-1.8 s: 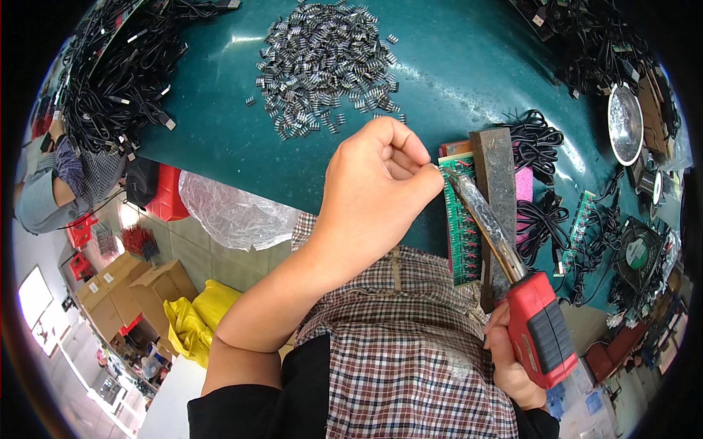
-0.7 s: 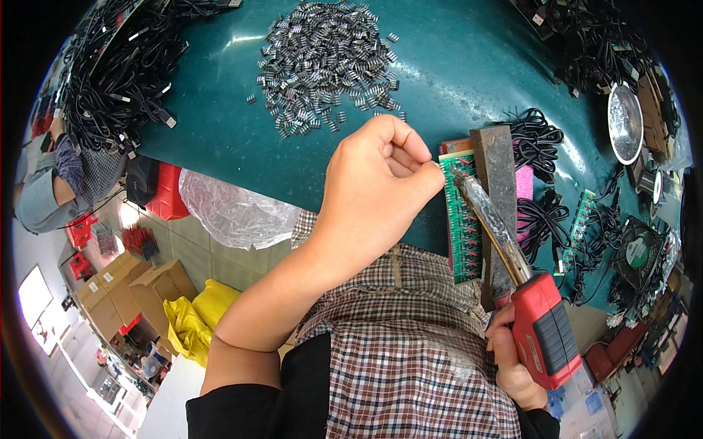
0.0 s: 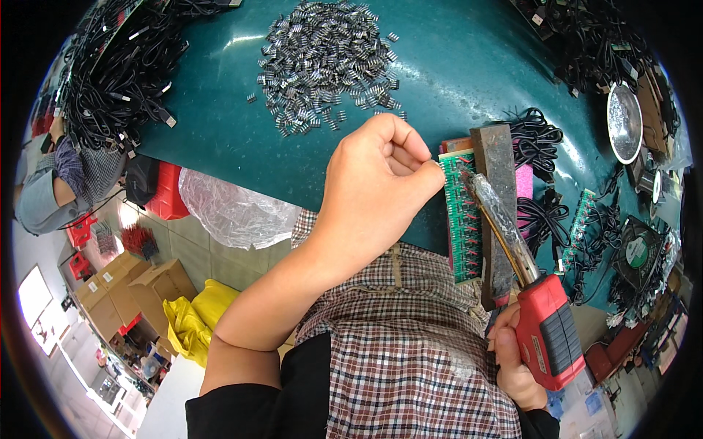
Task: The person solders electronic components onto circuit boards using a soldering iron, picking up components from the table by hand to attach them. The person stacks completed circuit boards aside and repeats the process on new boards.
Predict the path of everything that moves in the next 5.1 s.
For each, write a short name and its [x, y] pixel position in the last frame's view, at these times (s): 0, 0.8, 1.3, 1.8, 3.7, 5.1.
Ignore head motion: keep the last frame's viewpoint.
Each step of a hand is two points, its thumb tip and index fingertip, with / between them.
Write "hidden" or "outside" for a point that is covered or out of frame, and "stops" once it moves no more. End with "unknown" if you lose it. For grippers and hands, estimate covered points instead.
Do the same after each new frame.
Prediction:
small black pin connector: hidden hidden [405, 160] [435, 181] [441, 178] [442, 178]
left hand: [428, 165]/[417, 157] [388, 129]/[379, 125] [400, 158]/[400, 148] [427, 180]/[425, 169] [432, 180]/[421, 168] [436, 178]/[422, 168]
right hand: [487, 343]/[494, 327] [496, 335]/[510, 325] [495, 330]/[514, 324] [493, 343]/[495, 335] [479, 343]/[489, 326] [485, 347]/[492, 331]

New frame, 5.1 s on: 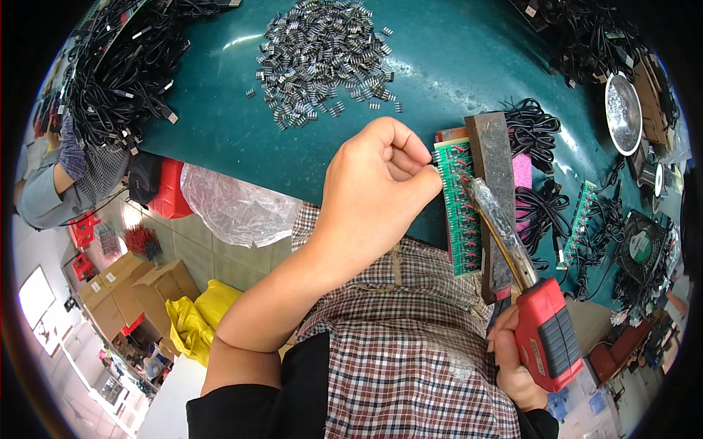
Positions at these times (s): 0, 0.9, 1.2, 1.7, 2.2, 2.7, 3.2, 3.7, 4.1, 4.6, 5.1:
small black pin connector: hidden hidden [413, 167] [434, 184] [439, 183] stops
left hand: [433, 169]/[419, 160] [381, 125]/[376, 113] [407, 167]/[406, 161] [426, 185]/[414, 171] [432, 184]/[416, 171] stops

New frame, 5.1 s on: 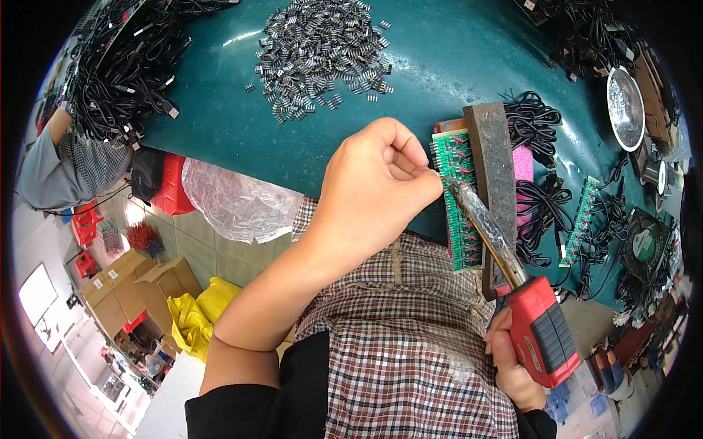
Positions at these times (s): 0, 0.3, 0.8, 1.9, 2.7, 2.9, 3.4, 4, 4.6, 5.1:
red soldering gun: [533, 307] [533, 305] [532, 307] [550, 311] [550, 318] [550, 319] [549, 318] [550, 318] [545, 318] [535, 309]
small black pin connector: hidden hidden hidden hidden hidden hidden [402, 148] [430, 186] [439, 189] [442, 188]
left hand: [429, 174]/[415, 163] [432, 176]/[417, 164] [431, 174]/[416, 163] [369, 115]/[356, 110] [371, 122]/[359, 120] [368, 127]/[357, 123] [397, 150]/[393, 150] [421, 188]/[420, 176] [431, 189]/[421, 172] [435, 187]/[423, 169]
right hand: [480, 343]/[490, 328] [482, 344]/[488, 327] [482, 343]/[489, 327] [496, 340]/[514, 311] [492, 339]/[501, 337] [488, 343]/[499, 334] [490, 344]/[499, 335] [491, 349]/[501, 330] [488, 352]/[496, 333] [480, 347]/[489, 329]

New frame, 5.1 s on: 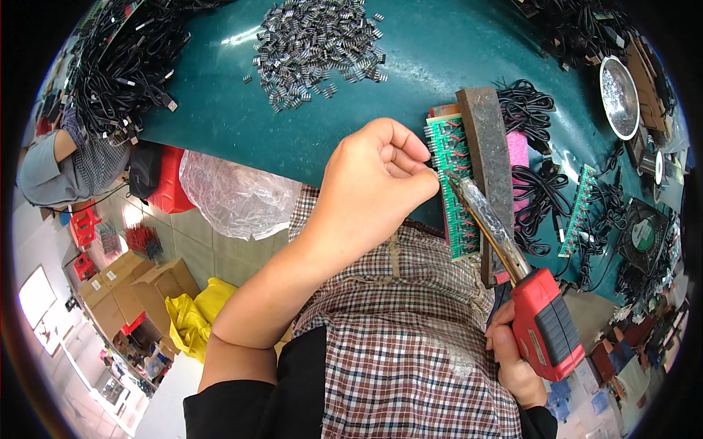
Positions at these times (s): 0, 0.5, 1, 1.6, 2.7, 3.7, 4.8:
small black pin connector: hidden hidden hidden hidden hidden [367, 88] [425, 178]
left hand: [430, 174]/[418, 157] [431, 174]/[416, 156] [429, 174]/[414, 153] [430, 175]/[414, 154] [430, 174]/[415, 153] [360, 92]/[356, 86] [418, 179]/[417, 171]

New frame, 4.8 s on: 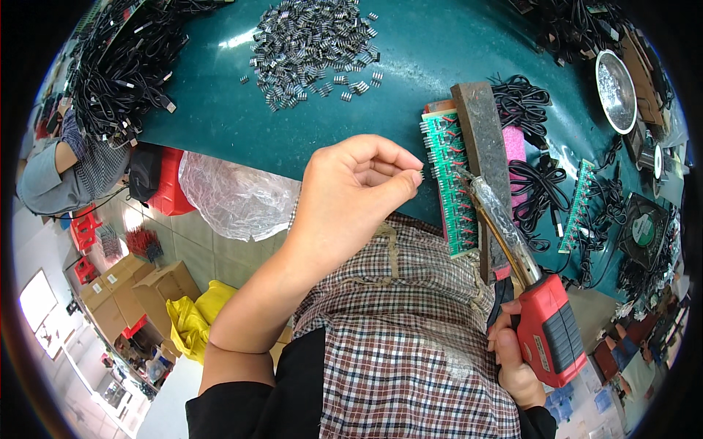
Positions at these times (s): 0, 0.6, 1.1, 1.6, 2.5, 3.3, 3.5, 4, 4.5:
red soldering gun: [542, 305] [538, 309] [532, 307] [532, 306] [527, 308] [538, 311] stops
small black pin connector: [422, 175] [434, 185] stops
left hand: [414, 176]/[413, 168] [428, 188]/[415, 170] [426, 185]/[413, 165] [426, 185]/[414, 164] [425, 183]/[412, 164] [426, 183]/[413, 163] [424, 177]/[413, 162] [341, 101]/[332, 100] [367, 125]/[362, 122]

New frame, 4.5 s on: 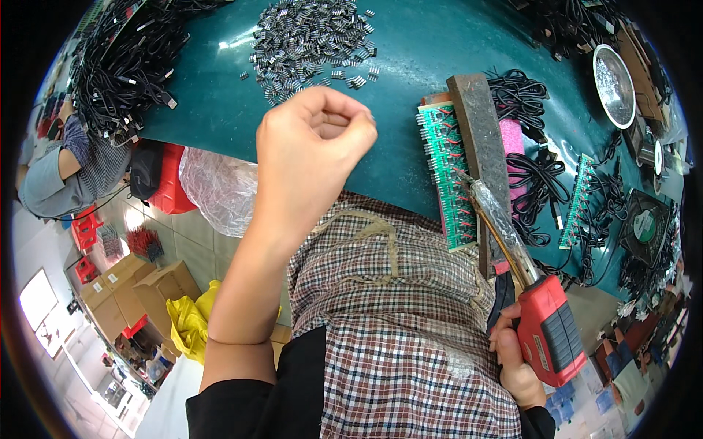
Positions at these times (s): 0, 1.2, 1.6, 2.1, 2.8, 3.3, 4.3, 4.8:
red soldering gun: [542, 305] [536, 312] [534, 312] [529, 310] [529, 310] [529, 311] [529, 316] [554, 313]
small black pin connector: [372, 119] [434, 193] stops
left hand: [365, 119]/[360, 116] [424, 194]/[410, 175] [425, 193]/[411, 176] [428, 191]/[412, 176] [426, 190]/[411, 173] [426, 189]/[411, 171] [427, 188]/[410, 173] [403, 149]/[395, 143]
right hand: [487, 339]/[496, 319] [487, 346]/[493, 327] [483, 344]/[492, 328] [480, 347]/[491, 325] [480, 347]/[490, 326] [483, 344]/[495, 325] [481, 350]/[495, 329] [511, 332]/[511, 333]

